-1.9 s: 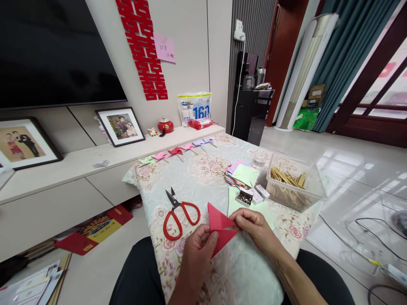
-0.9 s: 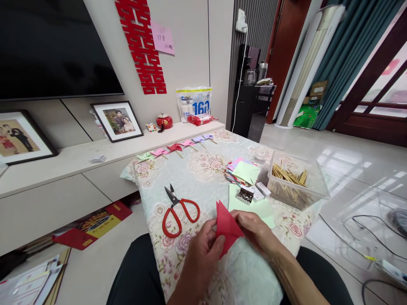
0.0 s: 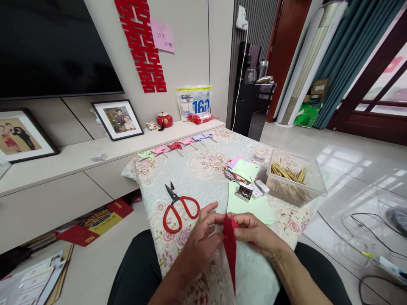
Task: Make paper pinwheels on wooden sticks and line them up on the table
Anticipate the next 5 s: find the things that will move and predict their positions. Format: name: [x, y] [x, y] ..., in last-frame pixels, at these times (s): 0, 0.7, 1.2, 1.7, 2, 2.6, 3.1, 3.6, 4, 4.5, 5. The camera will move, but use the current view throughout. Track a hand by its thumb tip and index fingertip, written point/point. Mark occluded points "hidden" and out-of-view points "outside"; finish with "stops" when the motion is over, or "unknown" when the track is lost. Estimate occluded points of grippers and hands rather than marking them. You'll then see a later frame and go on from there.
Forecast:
red square paper: [230, 243] [224, 233] [225, 215] [227, 221] [229, 237] [227, 225] [224, 221] [219, 218] [216, 211] stops
left hand: [225, 233]/[230, 221] [221, 221]/[218, 222] [202, 211]/[216, 208] [226, 221]/[224, 212] [225, 235]/[230, 218] [215, 220]/[223, 213] [228, 222]/[227, 212] [225, 214]/[224, 209] [222, 208]/[221, 206] [224, 207]/[222, 208] [225, 218]/[223, 217]
right hand: [234, 234]/[230, 236] [232, 226]/[232, 223] [233, 211]/[233, 209] [240, 211]/[233, 206] [239, 218]/[233, 222] [235, 210]/[237, 214] [235, 210]/[237, 213] [233, 212]/[233, 207] [234, 216]/[231, 209] [233, 222]/[223, 221] [229, 225]/[226, 229]

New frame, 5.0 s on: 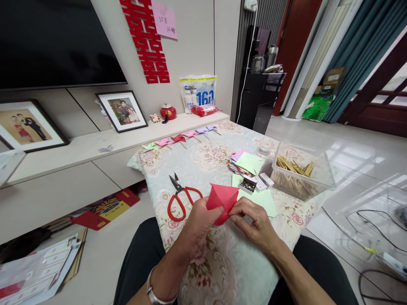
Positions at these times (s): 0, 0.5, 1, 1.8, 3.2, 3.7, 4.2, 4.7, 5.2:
red square paper: [222, 202] [224, 206] [224, 207] [223, 208] [233, 218] [229, 215] stops
left hand: [228, 208]/[226, 207] [230, 214]/[230, 210] [231, 216]/[232, 212] [228, 214]/[229, 216] [228, 217]/[228, 217] [228, 216]/[226, 215] [230, 219]/[227, 218] stops
right hand: [232, 215]/[229, 219] [230, 215]/[233, 221] [231, 216]/[235, 223] [231, 218]/[234, 223] [237, 213]/[231, 191] [237, 209]/[236, 211] [232, 216]/[234, 221] stops

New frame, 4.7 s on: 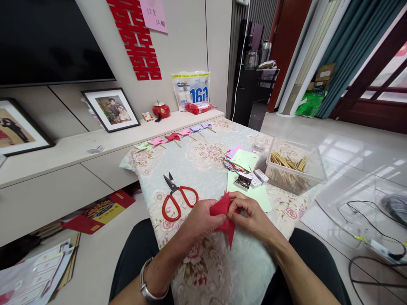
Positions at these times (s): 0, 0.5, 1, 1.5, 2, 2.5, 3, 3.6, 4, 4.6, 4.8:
red square paper: [225, 213] [224, 213] [224, 214] [226, 213] [227, 220] [227, 216] [214, 204] [217, 200] [218, 204] [221, 205] [222, 205]
left hand: [225, 217]/[224, 216] [225, 218]/[223, 216] [226, 211]/[223, 219] [229, 217]/[226, 213] [223, 220]/[226, 209] [226, 212]/[225, 212] [218, 200]/[216, 200] [222, 202]/[219, 204] [224, 205]/[222, 207] [221, 210]/[222, 213] [223, 211]/[224, 211]
right hand: [230, 214]/[232, 221] [228, 214]/[229, 220] [231, 213]/[231, 219] [232, 213]/[231, 219] [231, 206]/[228, 188] [231, 206]/[228, 187] [231, 210]/[219, 205] [227, 215]/[222, 219] [227, 215]/[230, 222] stops

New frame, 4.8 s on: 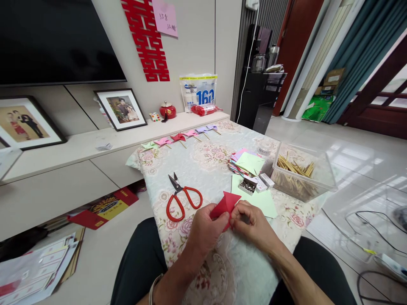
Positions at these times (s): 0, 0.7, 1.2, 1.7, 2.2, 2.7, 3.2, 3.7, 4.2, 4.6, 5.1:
red square paper: [226, 208] [228, 218] [230, 219] [230, 219] [230, 214] [231, 212] [230, 212] [229, 211] [223, 207] [226, 209] [227, 211]
left hand: [227, 214]/[229, 215] [228, 220]/[225, 222] [223, 223]/[221, 223] [224, 223]/[221, 223] [222, 197]/[224, 206] [237, 216]/[238, 207] [234, 212]/[235, 207] [233, 211]/[233, 207] [226, 205]/[226, 201] [228, 206]/[228, 203] [230, 207]/[229, 208]
right hand: [234, 220]/[235, 225] [243, 204]/[242, 187] [231, 224]/[229, 189] [233, 223]/[228, 190] [235, 219]/[233, 186] [234, 214]/[234, 185] [233, 215]/[231, 189] [233, 215]/[231, 191] [239, 205]/[239, 192] [232, 210]/[231, 213] [231, 211]/[233, 216]

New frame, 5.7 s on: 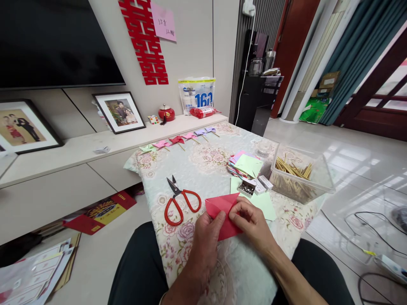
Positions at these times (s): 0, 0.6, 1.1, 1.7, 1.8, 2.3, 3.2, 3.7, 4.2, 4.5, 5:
red square paper: [226, 213] [226, 214] [222, 211] [213, 208] [214, 208] [218, 209] [222, 213] [222, 214] [222, 215] [223, 215] [225, 220]
left hand: [228, 209]/[229, 208] [234, 212]/[232, 208] [225, 211]/[226, 206] [219, 206]/[220, 202] [220, 206]/[221, 203] [224, 212]/[223, 213] [227, 218]/[226, 218] [228, 219]/[228, 219] [228, 220]/[227, 220] [228, 220]/[227, 221] [221, 226]/[220, 229]
right hand: [231, 213]/[232, 219] [231, 212]/[233, 218] [234, 207]/[233, 214] [228, 219]/[223, 217] [228, 219]/[224, 219] [231, 218]/[227, 221] [229, 219]/[231, 225] [230, 219]/[232, 225] [232, 220]/[234, 225] [230, 220]/[233, 226] [237, 212]/[234, 192]

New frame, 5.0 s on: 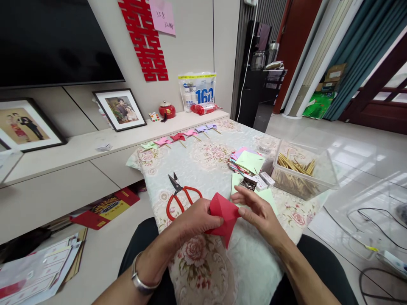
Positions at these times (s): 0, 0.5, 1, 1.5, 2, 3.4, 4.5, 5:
red square paper: [226, 216] [229, 215] [231, 215] [234, 202] [228, 206] [224, 207] [226, 208] [225, 218]
left hand: [222, 223]/[221, 225] [224, 221]/[230, 215] [228, 221]/[228, 211] [238, 208]/[234, 206] [228, 204]/[225, 206] [227, 210]/[226, 210] [226, 213]/[224, 214] [219, 218]/[214, 220]
right hand: [238, 208]/[235, 189] [230, 223]/[223, 195] [233, 222]/[227, 191] [233, 207]/[237, 182] [239, 202]/[240, 185] [232, 216]/[235, 222] [232, 218]/[234, 224] [238, 207]/[235, 186]

